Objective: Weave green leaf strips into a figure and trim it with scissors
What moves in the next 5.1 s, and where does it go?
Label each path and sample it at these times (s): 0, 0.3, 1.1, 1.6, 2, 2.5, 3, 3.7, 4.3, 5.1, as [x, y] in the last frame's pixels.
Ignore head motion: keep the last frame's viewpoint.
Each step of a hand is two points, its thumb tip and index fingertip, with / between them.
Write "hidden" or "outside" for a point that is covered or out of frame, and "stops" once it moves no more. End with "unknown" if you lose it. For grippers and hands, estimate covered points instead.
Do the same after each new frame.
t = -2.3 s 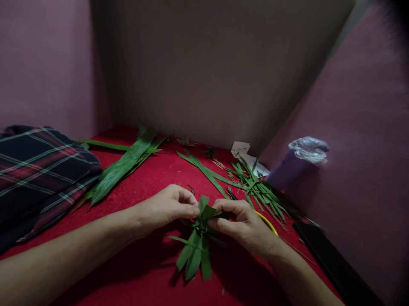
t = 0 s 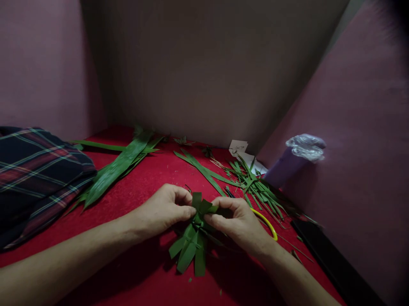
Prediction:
woven green leaf figure: [196, 226] [197, 226] [196, 224] [198, 220] [197, 220] [197, 217] [198, 219] [199, 227] stops
left hand: [200, 213]/[191, 214] [200, 213]/[192, 214] [197, 212]/[200, 214] [200, 208]/[195, 209] [200, 209]/[194, 210] [200, 205]/[194, 210] [204, 206]/[199, 211] [204, 210]/[196, 214] [204, 210]/[197, 215] [202, 211]/[196, 219]
right hand: [206, 218]/[209, 221] [205, 217]/[208, 220] [204, 214]/[207, 216] [205, 211]/[212, 208] [204, 212]/[211, 207] [205, 209]/[210, 211] [206, 212]/[208, 215] [205, 217]/[206, 218] stops

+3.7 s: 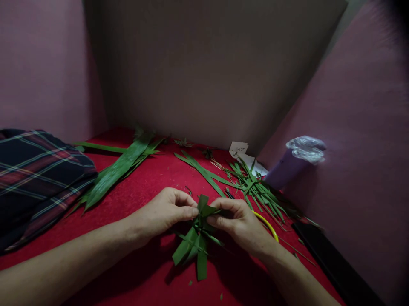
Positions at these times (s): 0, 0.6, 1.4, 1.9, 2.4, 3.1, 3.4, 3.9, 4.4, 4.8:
woven green leaf figure: [200, 229] [199, 228] [200, 230] [199, 234] [200, 234] [200, 238] [200, 237] [198, 235] [198, 228] [198, 227]
left hand: [205, 212]/[197, 216] [205, 212]/[198, 217] [203, 213]/[197, 221] [204, 213]/[195, 221] [204, 215]/[195, 222] [203, 220]/[194, 226] [204, 217]/[195, 226] [205, 215]/[196, 223] [202, 212]/[193, 215] [205, 214]/[195, 217]
right hand: [205, 219]/[207, 219] [206, 219]/[207, 220] [206, 221]/[206, 221] [205, 223]/[209, 224] [205, 224]/[208, 222] [205, 226]/[210, 226] [204, 225]/[211, 224] [203, 222]/[213, 213] [205, 217]/[214, 210] [205, 214]/[211, 207]

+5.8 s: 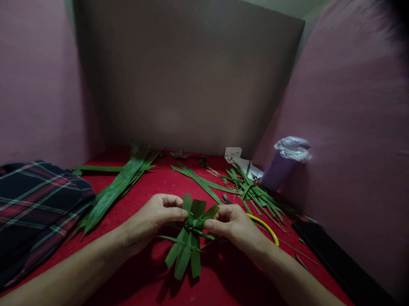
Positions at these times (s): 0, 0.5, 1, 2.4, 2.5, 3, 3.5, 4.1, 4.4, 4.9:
woven green leaf figure: [191, 228] [191, 227] [193, 231] [195, 233] [195, 232] [198, 236] [199, 240] [200, 240] [202, 242] [203, 246]
left hand: [191, 215]/[189, 215] [189, 211]/[183, 215] [192, 212]/[188, 217] [192, 212]/[190, 217] [192, 212]/[190, 218] [193, 218]/[191, 222] [195, 220]/[191, 226] [195, 221]/[189, 228] [198, 223]/[191, 229] [198, 226]/[190, 233]
right hand: [202, 223]/[214, 230] [203, 229]/[204, 230] [205, 231]/[211, 232] [209, 227]/[209, 225] [210, 226]/[210, 219] [211, 230]/[218, 228] [212, 231]/[218, 228] [212, 231]/[219, 229] [215, 236]/[223, 232] [214, 238]/[222, 232]

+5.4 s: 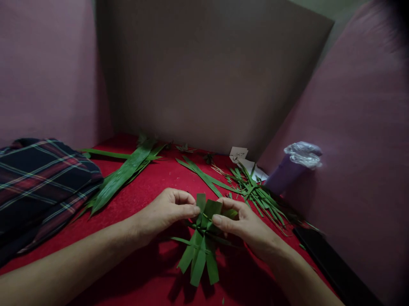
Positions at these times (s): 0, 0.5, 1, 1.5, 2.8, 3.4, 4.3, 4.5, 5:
woven green leaf figure: [203, 231] [204, 234] [204, 239] [204, 241] [201, 237] [202, 232] [201, 234] [201, 232] [198, 226]
left hand: [202, 211]/[195, 215] [206, 215]/[196, 221] [207, 219]/[198, 223] [207, 220]/[198, 226] [204, 217]/[197, 218] [203, 217]/[202, 213] [203, 223]/[200, 219] [202, 219]/[198, 215] [200, 211]/[191, 210]
right hand: [212, 219]/[213, 217] [207, 224]/[211, 220] [210, 230]/[214, 223] [210, 231]/[214, 225] [205, 228]/[212, 214] [207, 221]/[213, 211] [204, 225]/[211, 210] [207, 214]/[210, 208] [208, 216]/[215, 220]

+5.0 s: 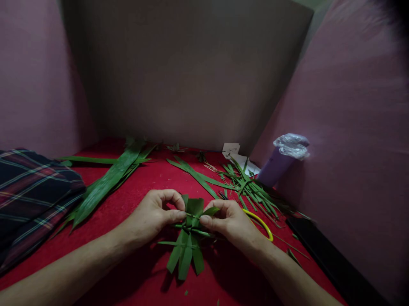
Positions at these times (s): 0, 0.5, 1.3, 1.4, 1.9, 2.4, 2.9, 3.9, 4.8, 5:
woven green leaf figure: [189, 229] [191, 231] [194, 232] [195, 232] [195, 232] [194, 231] [194, 230] [194, 223] stops
left hand: [191, 214]/[181, 213] [193, 217]/[185, 215] [196, 218]/[190, 217] [197, 218]/[191, 216] [193, 219]/[192, 220] [193, 216]/[189, 217] [193, 215]/[186, 214] [192, 201]/[186, 199] [198, 217]/[194, 220] [197, 216]/[192, 218]
right hand: [198, 218]/[206, 221] [196, 221]/[204, 220] [198, 217]/[200, 218] [198, 218]/[200, 218] [197, 216]/[205, 217] [197, 220]/[201, 213] [200, 216]/[205, 212] [200, 220]/[205, 206] [202, 219]/[205, 201] [203, 212]/[203, 198]

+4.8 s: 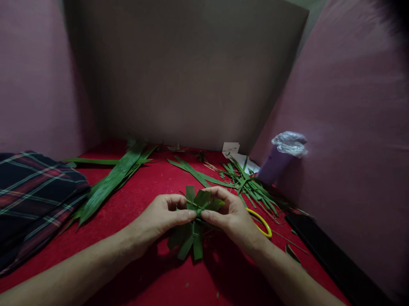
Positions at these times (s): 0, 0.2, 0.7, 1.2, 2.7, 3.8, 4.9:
woven green leaf figure: [195, 218] [193, 219] [194, 218] [194, 219] [195, 220] [186, 214] [190, 206]
left hand: [198, 214]/[194, 216] [196, 213]/[192, 215] [197, 212]/[196, 212] [199, 218]/[201, 209] [198, 219]/[196, 212] [191, 206]/[193, 205] [188, 197]/[191, 199]
right hand: [201, 215]/[204, 198] [201, 209]/[202, 196] [200, 215]/[201, 199] [199, 216]/[201, 199] [200, 215]/[202, 195] [202, 207]/[209, 214] [206, 198]/[212, 206]

